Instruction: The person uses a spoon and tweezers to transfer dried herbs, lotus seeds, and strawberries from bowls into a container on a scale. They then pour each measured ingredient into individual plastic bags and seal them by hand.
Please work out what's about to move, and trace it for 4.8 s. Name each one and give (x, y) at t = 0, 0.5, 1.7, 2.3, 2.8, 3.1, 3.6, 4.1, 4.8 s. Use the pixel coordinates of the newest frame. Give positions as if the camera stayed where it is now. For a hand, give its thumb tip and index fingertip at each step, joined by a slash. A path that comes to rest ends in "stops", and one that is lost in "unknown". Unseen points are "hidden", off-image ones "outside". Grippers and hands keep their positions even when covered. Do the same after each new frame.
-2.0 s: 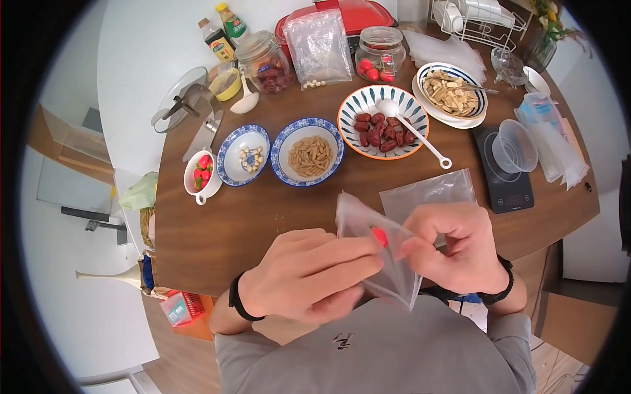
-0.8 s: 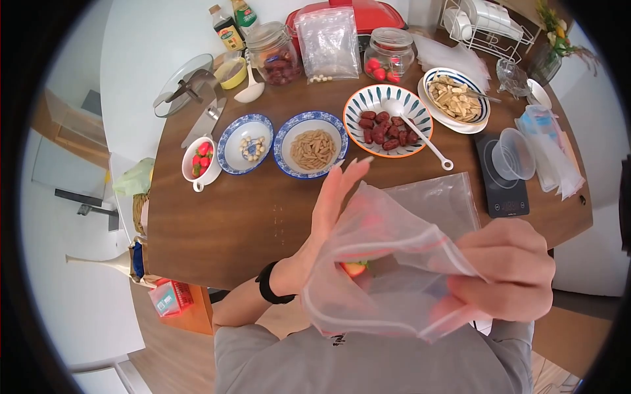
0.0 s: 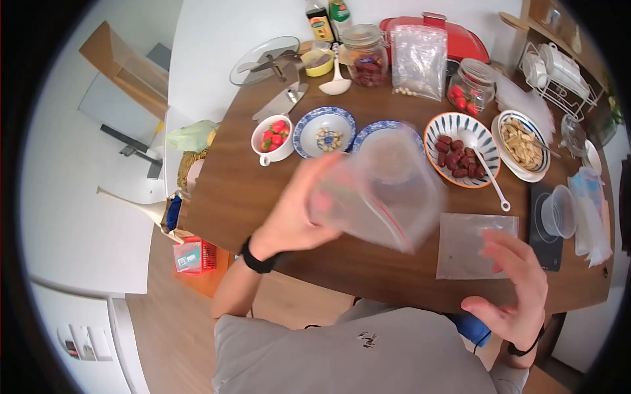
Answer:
clear zip bag for strawberries: (377, 192) (236, 137) (237, 121) (232, 103) (446, 215) (468, 234) (490, 233) (494, 237) (489, 247)
left hand: (341, 224)/(334, 157) (214, 165)/(211, 126) (190, 131)/(223, 92) (197, 139)/(206, 84) (396, 245)/(405, 160) (421, 198)/(437, 190) (435, 198)/(447, 197) (439, 254)/(445, 253) (436, 199)/(442, 200)
right hand: (460, 307)/(489, 255) (457, 299)/(469, 272) (458, 300)/(469, 275) (460, 298)/(471, 267) (475, 253)/(480, 233) (502, 255)/(501, 251) (525, 257)/(523, 259) (532, 259)/(528, 262) (523, 265)/(521, 266)

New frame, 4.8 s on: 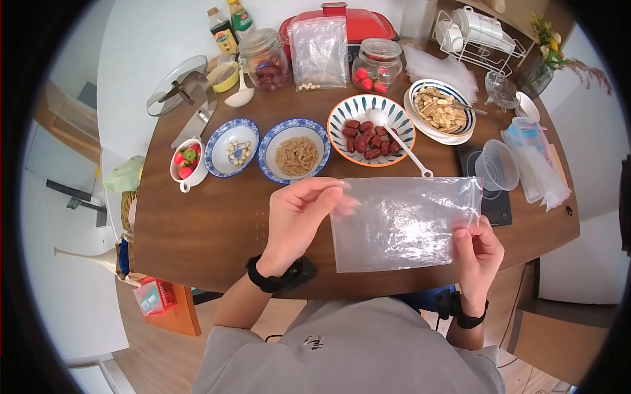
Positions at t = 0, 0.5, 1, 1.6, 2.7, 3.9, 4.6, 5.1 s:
clear zip bag for strawberries: (406, 224) (414, 226) (414, 221) (410, 224) (415, 213) stops
clear zip bag for lotus seeds: (318, 54) (318, 54) (318, 54) (318, 54) (321, 55) (346, 244) (345, 250) (349, 249)
left hand: (334, 188)/(344, 187) (339, 202)/(342, 195) (384, 255)/(390, 214) (386, 265)/(393, 214) (311, 34)/(312, 24) (350, 245)/(357, 233) (379, 250)/(366, 275) (376, 254)/(374, 272)
right hand: (459, 231)/(457, 232) (466, 231)/(481, 219) (456, 223)/(469, 207) (419, 238)/(425, 199) (436, 263)/(451, 251) (369, 256)/(385, 247) (376, 269)/(364, 275) (379, 264)/(373, 277)

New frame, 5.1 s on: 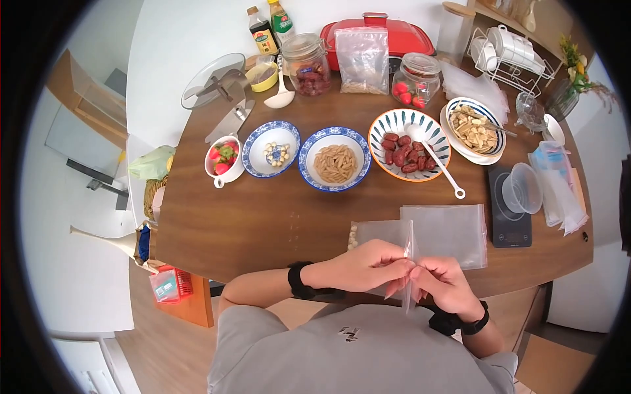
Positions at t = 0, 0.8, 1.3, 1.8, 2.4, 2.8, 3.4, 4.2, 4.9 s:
clear zip bag for lotus seeds: (383, 258) (404, 254) (420, 253) (426, 269) (437, 273) (442, 233) (369, 211) (253, 153) (244, 143)
left hand: (410, 265)/(405, 282) (373, 255)/(370, 265) (380, 282)/(374, 272) (373, 293)/(365, 273) (389, 325)/(413, 190) (384, 297)/(410, 203) (325, 261)/(340, 198) (223, 184)/(229, 142) (208, 158)/(226, 114)
right hand: (412, 275)/(405, 286) (434, 263)/(443, 282) (451, 252)/(468, 257) (443, 298)/(477, 278) (457, 322)/(490, 295) (483, 250)/(483, 250) (448, 292)/(474, 230) (450, 287)/(464, 245) (445, 288)/(457, 251)

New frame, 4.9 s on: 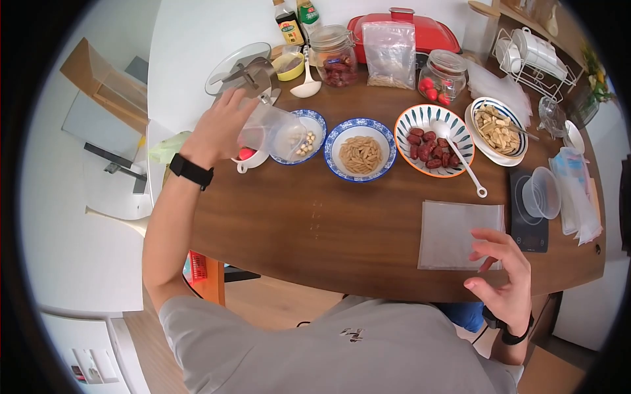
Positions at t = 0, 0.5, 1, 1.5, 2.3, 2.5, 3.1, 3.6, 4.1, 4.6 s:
clear zip bag for lotus seeds: (270, 129) (273, 100) (457, 221) (465, 234) (477, 237) (470, 230) (467, 241) (472, 234) (463, 234) (463, 234)
left hand: (233, 142)/(254, 99) (224, 124)/(254, 69) (401, 230)/(444, 179) (422, 185)/(430, 191) (441, 245)/(444, 252) (436, 233)/(440, 241) (425, 253)/(438, 234) (435, 268)/(447, 219) (434, 272)/(445, 219) (423, 110)/(417, 95)
right hand: (463, 284)/(478, 248) (469, 278)/(484, 240) (506, 226)/(504, 207) (519, 227)/(515, 228) (534, 230)/(531, 230) (523, 230)/(522, 228) (496, 233)/(497, 235) (451, 270)/(452, 239) (481, 260)/(496, 230) (464, 280)/(471, 296)

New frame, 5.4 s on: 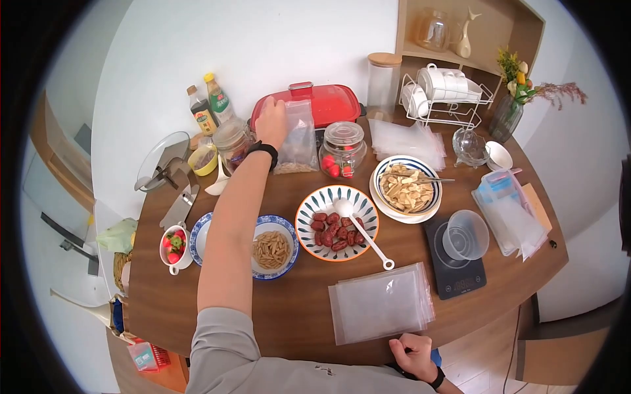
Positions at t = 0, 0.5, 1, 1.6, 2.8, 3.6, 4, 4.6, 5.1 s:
clear zip bag for dried herbs: (294, 137) (276, 151) (305, 326) (327, 330) (323, 340) (326, 341) (332, 362) (326, 352) (326, 354)
left hand: (283, 115)/(281, 106) (247, 134)/(243, 126) (314, 337)/(315, 322) (336, 344)/(322, 345) (333, 356)/(335, 363) (318, 350)/(317, 343) (316, 370)/(322, 370) (305, 375)/(286, 368) (300, 375)/(273, 367)
right hand: (392, 340)/(403, 351) (390, 342)/(401, 352) (352, 350)/(358, 346) (353, 347)/(350, 352) (332, 358)/(329, 365) (333, 354)/(345, 367) (334, 377)/(349, 383) (352, 359)/(347, 349) (348, 373)/(369, 364)

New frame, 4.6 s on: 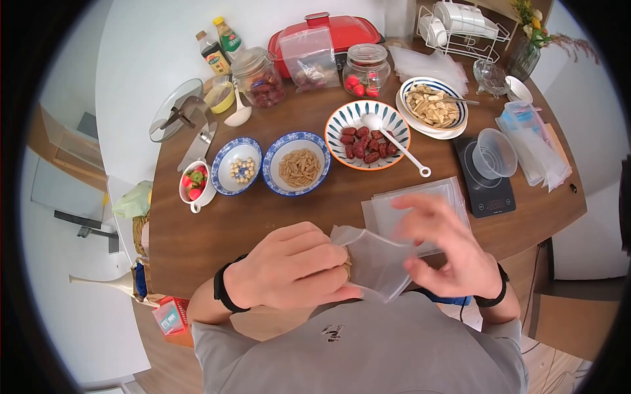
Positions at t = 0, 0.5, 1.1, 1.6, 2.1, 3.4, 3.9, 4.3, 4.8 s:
clear zip bag for dried herbs: (371, 263) (370, 266) (368, 269) (362, 275) (370, 267) (354, 250) (271, 175) (271, 176) (261, 170)
left hand: (354, 287)/(334, 276) (347, 290)/(318, 278) (333, 292)/(312, 280) (362, 331)/(370, 205) (370, 317)/(374, 221) (342, 276)/(332, 216) (252, 213)/(238, 176) (243, 209)/(235, 170) (228, 198)/(228, 156)
right hand: (406, 260)/(403, 244) (403, 279)/(425, 265) (401, 287)/(429, 268) (401, 297)/(434, 278) (409, 301)/(447, 285) (410, 298)/(423, 252) (420, 278)/(429, 250) stops

